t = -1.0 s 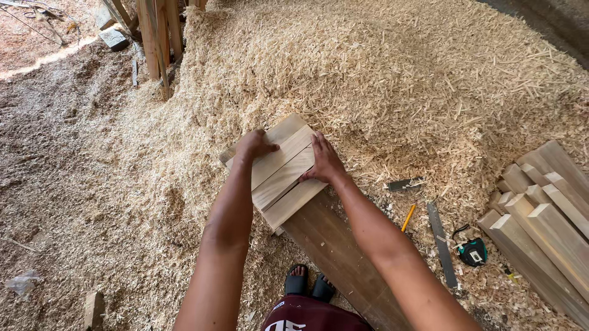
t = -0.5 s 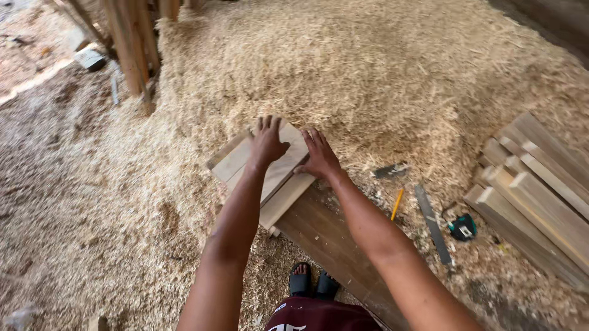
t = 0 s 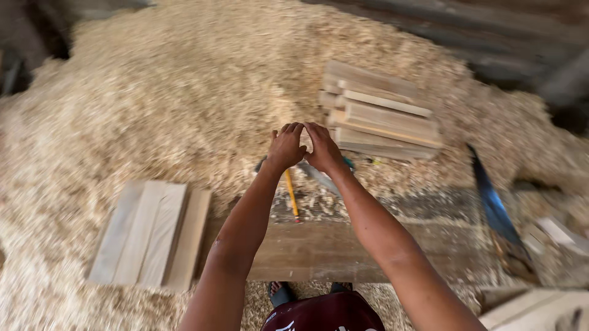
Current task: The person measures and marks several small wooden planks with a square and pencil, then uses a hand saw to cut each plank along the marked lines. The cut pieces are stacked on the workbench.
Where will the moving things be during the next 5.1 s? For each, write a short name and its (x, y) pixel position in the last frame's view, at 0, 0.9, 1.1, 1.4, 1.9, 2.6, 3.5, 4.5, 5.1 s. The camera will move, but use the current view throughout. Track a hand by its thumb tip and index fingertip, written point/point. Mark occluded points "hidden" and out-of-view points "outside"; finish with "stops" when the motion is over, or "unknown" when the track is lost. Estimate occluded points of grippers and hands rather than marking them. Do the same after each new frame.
short pale wooden plank: (391, 121) (366, 129) (380, 154) (400, 196) (412, 235) (408, 239) (407, 234) stops
hand saw with wooden handle: (498, 216) (498, 216) (498, 216) (498, 216) (498, 216) (497, 210) (526, 270) (523, 270) (516, 266)
left hand: (303, 150)/(302, 125) (393, 143)/(403, 123) (406, 167)/(419, 151) (428, 212)/(441, 199) (438, 250)/(455, 237) (451, 233)/(442, 231) (453, 231)/(439, 231) (459, 234)/(443, 231) (459, 234)/(443, 230)
right hand: (304, 152)/(303, 122) (410, 142)/(411, 121) (426, 166)/(427, 147) (446, 212)/(447, 193) (457, 252)/(459, 234) (468, 257)/(485, 238) (509, 318)/(507, 301) (512, 323)/(505, 308) (512, 320)/(502, 306)

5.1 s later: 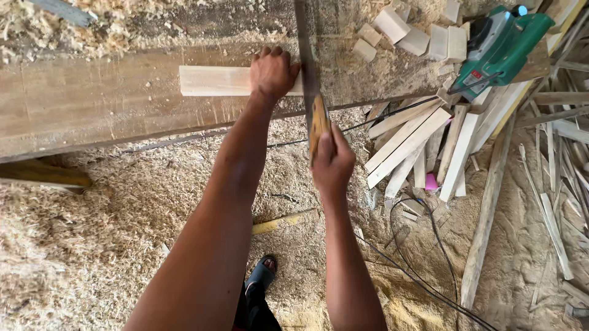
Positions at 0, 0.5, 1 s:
hand saw with wooden handle: (309, 69) (311, 90) (317, 127)
right hand: (325, 143)/(323, 133) (326, 163)/(325, 149) (339, 207)/(345, 188)

